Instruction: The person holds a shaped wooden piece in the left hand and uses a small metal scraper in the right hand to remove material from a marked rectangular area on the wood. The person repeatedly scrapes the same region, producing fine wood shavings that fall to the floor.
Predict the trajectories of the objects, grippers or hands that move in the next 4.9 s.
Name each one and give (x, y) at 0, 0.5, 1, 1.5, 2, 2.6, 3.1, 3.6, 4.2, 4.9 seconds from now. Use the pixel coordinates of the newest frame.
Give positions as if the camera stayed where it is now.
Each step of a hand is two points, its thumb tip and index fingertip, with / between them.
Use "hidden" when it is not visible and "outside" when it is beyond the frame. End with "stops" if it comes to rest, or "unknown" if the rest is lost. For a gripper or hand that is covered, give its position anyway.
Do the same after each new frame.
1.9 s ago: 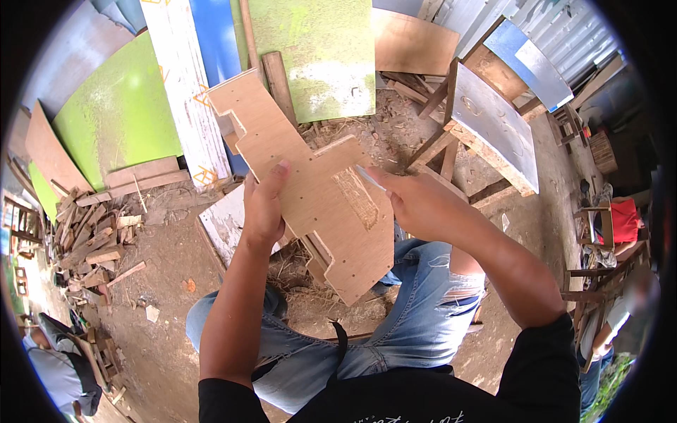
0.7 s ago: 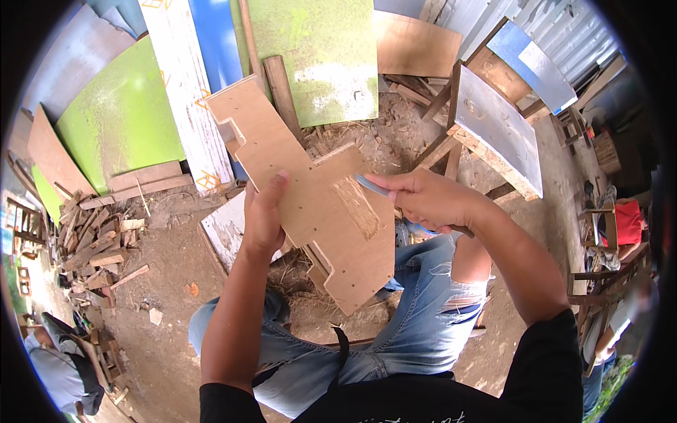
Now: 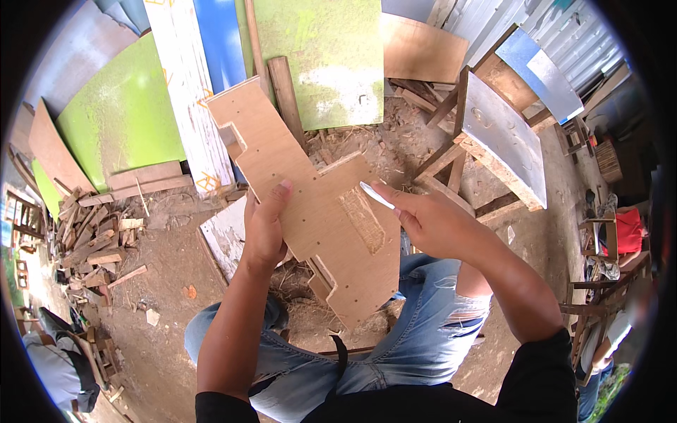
right hand: (402, 213)/(376, 182) (395, 221)/(368, 183) (405, 209)/(381, 178) (407, 227)/(384, 195) (407, 224)/(383, 198) (402, 219)/(382, 196) (401, 218)/(380, 188) (403, 215)/(384, 188) (402, 210)/(383, 194) (398, 209)/(388, 181)

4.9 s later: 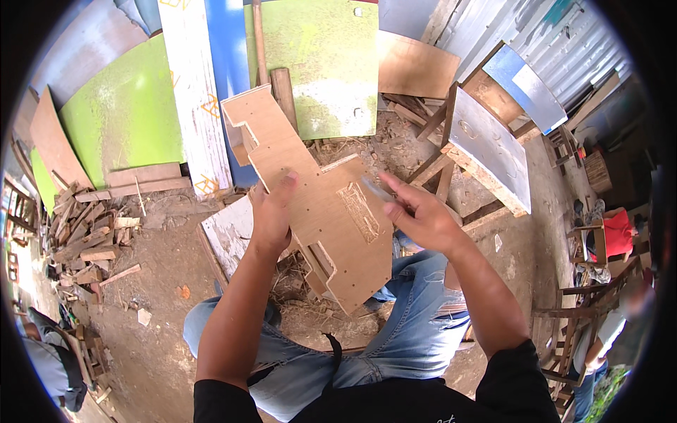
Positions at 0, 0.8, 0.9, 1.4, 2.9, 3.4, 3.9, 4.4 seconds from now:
small metal scraper knife: (389, 199) (369, 185) (366, 184) (400, 203) (391, 216) stops
right hand: (390, 206)/(381, 182) (366, 188)/(366, 174) (358, 192)/(358, 180) (406, 206)/(407, 204) (395, 221)/(400, 218) (393, 222)/(400, 225) (391, 225)/(397, 229) (392, 221)/(390, 231)

